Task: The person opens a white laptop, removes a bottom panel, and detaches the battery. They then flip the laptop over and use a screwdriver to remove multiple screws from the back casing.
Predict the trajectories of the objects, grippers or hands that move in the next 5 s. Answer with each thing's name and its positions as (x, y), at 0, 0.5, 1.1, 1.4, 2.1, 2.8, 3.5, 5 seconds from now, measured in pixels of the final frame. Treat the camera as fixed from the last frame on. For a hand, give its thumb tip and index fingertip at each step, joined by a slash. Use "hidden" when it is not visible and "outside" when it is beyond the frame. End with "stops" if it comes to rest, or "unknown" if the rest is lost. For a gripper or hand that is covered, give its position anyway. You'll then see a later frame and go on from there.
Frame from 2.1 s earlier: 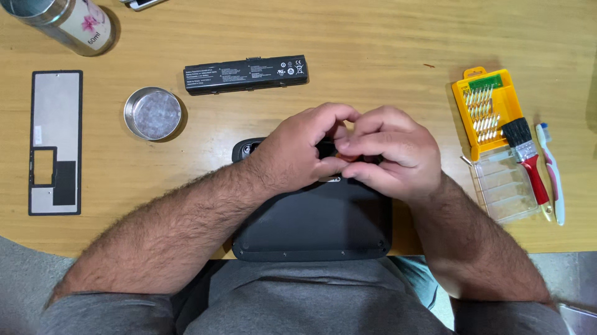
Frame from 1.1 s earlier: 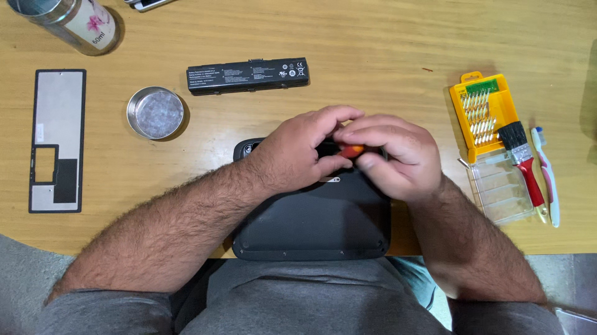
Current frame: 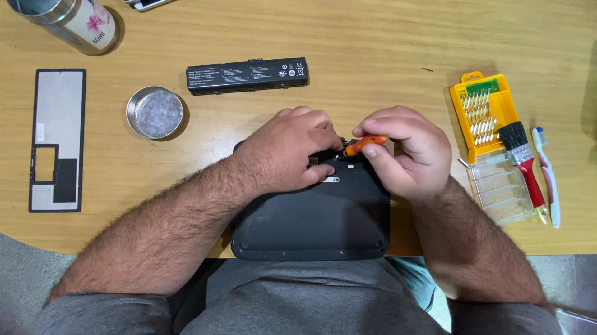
orange and red screwdriver: (361, 145) (371, 139) (368, 132) (371, 129) (371, 128) (362, 137) (287, 140) (259, 155)
round metal lid: (155, 112) (155, 112) (155, 112) (155, 112) (172, 115) (187, 121) stops
left hand: (331, 170)/(337, 146) (337, 153)/(331, 149) (163, 111)/(162, 103) (167, 90)/(168, 86) (187, 146)/(172, 97) (234, 154)/(229, 98) (244, 124)/(248, 116) (237, 165)/(245, 150)
right hand: (363, 143)/(363, 121) (382, 138)/(388, 117) (371, 131)/(378, 114) (378, 125)/(382, 109) (374, 125)/(380, 110) (362, 138)/(367, 122) (275, 147)/(271, 128) (267, 162)/(257, 147)

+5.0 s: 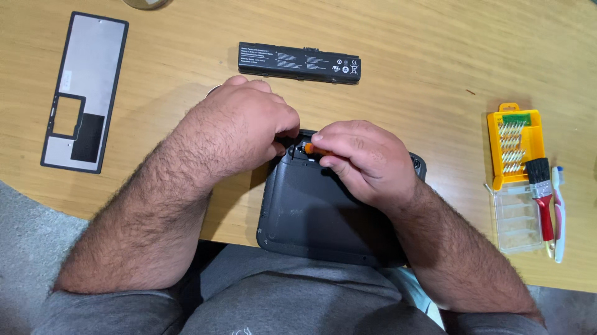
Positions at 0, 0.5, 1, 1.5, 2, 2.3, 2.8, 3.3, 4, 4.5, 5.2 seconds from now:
orange and red screwdriver: (317, 149) (316, 150) (317, 146) (309, 151) (296, 142) (292, 149) (304, 134) (311, 132) (303, 130) hidden hidden
left hand: (277, 154)/(287, 140) (278, 154)/(283, 143) (279, 154)/(283, 137) (279, 150)/(280, 138) (284, 146)/(283, 140) (290, 148)/(281, 135) (307, 148)/(305, 134) (314, 161)/(323, 110) (329, 150)/(331, 102) (299, 140)/(338, 85) (302, 143)/(341, 90)
right hand: (324, 158)/(316, 141) (323, 159)/(316, 142) (322, 153)/(320, 133) (320, 160)/(310, 138) (292, 144)/(299, 137) (301, 148)/(289, 145) (317, 127)/(301, 119) (308, 134)/(312, 133) (302, 154)/(311, 127) (332, 136)/(304, 133) (327, 132)/(301, 136)

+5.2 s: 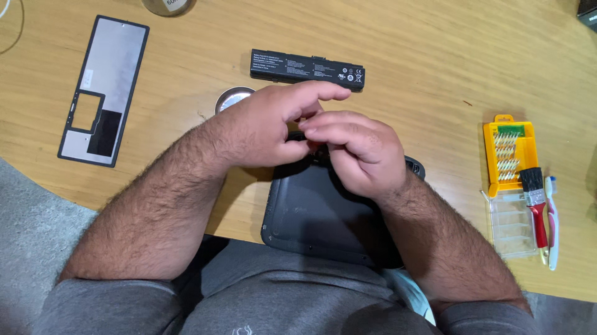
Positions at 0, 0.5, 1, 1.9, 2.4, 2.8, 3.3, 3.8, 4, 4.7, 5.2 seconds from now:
orange and red screwdriver: hidden (311, 144) (316, 144) (325, 136) (349, 126) (351, 124) (354, 123) (489, 130) (473, 144) (417, 158) (415, 160)
left hand: (310, 143)/(348, 95) (316, 149)/(349, 97) (332, 153)/(348, 109) (302, 135)/(336, 104) (310, 150)/(313, 130) (290, 122)/(290, 108) (241, 99)/(247, 94) (303, 130)/(308, 120) (304, 131)/(311, 120) stops
right hand: (334, 133)/(310, 135) (326, 136)/(311, 135) (306, 148)/(309, 134) (323, 134)/(318, 122) (367, 120)/(364, 111) (371, 117)/(371, 110) (376, 117)/(373, 107) (497, 141)/(544, 126) (486, 147)/(504, 129) (409, 160)/(415, 150) (400, 169)/(418, 152)

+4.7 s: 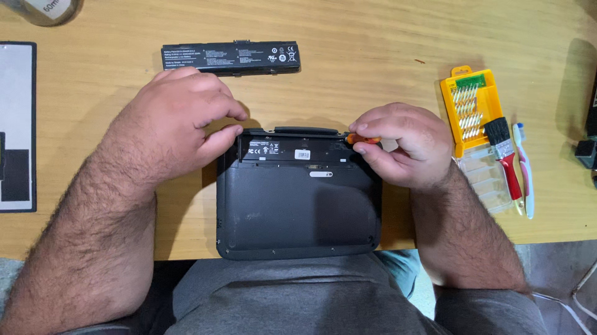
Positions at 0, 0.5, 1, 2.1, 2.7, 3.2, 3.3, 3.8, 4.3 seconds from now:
left hand: (238, 132)/(243, 121) (238, 132)/(244, 121) (244, 134)/(251, 127) (356, 146)/(383, 102) (355, 146)/(382, 103) (357, 153)/(373, 113) (349, 150)/(380, 110) (358, 149)/(370, 116) (366, 148)/(371, 111)
right hand: (354, 142)/(357, 130) (349, 152)/(361, 132) (353, 161)/(364, 135) (369, 140)/(361, 141) (377, 134)/(360, 141) (358, 149)/(357, 138) (367, 139)/(359, 141) (354, 154)/(357, 134) (356, 157)/(359, 130)

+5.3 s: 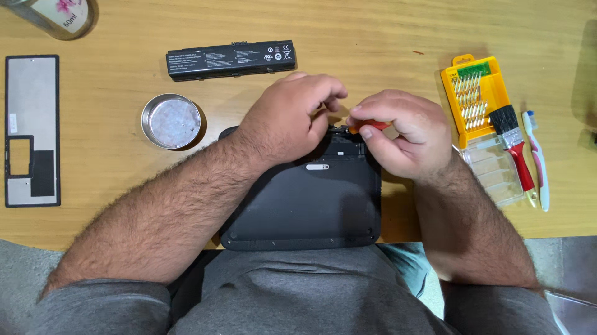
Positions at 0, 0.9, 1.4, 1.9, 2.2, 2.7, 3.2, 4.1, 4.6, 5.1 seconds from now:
orange and red screwdriver: (368, 127) (366, 134) (364, 136) (366, 134) (361, 132) (354, 128) (353, 130) (360, 132) (364, 137) (363, 132)
left hand: (322, 114)/(341, 97) (328, 116)/(336, 110) (329, 117)/(339, 113) (334, 126)/(345, 116) (339, 134)/(361, 102) (349, 132)/(367, 81) (354, 142)/(368, 84) (311, 102)/(340, 83) (323, 113)/(331, 111) (324, 112)/(331, 112)
right hand: (359, 123)/(353, 112) (355, 129)/(340, 125) (355, 130)/(337, 129) (353, 134)/(341, 127) (348, 148)/(334, 141) (358, 133)/(343, 123) (349, 137)/(349, 116) (372, 130)/(346, 129) (361, 131)/(337, 133) (356, 131)/(355, 139)

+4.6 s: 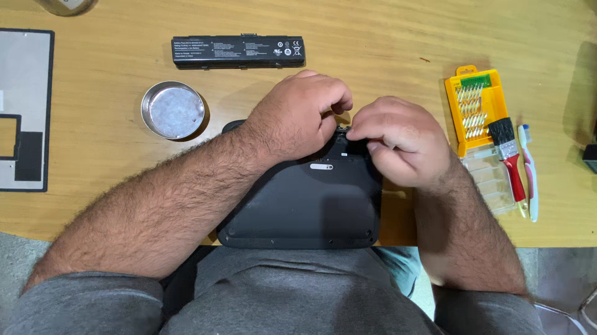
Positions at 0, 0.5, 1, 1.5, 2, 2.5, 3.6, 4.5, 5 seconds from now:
orange and red screwdriver: (373, 140) (372, 135) (375, 138) (372, 135) (359, 127) (366, 133) (367, 135) (367, 134) (369, 145)
left hand: (331, 113)/(340, 112) (332, 113)/(339, 113) (331, 116)/(337, 117) (334, 120)/(338, 120) (330, 119)/(334, 118) (333, 127)/(335, 118) (343, 134)/(335, 128) (332, 132)/(333, 123) (324, 133)/(332, 123)
right hand: (370, 134)/(347, 134) (365, 134)/(365, 142) (365, 128)/(359, 140) (358, 134)/(352, 136) (370, 122)/(361, 120) (354, 131)/(349, 126) (353, 139)/(350, 129) (353, 140)/(352, 129) (354, 149)/(339, 132)

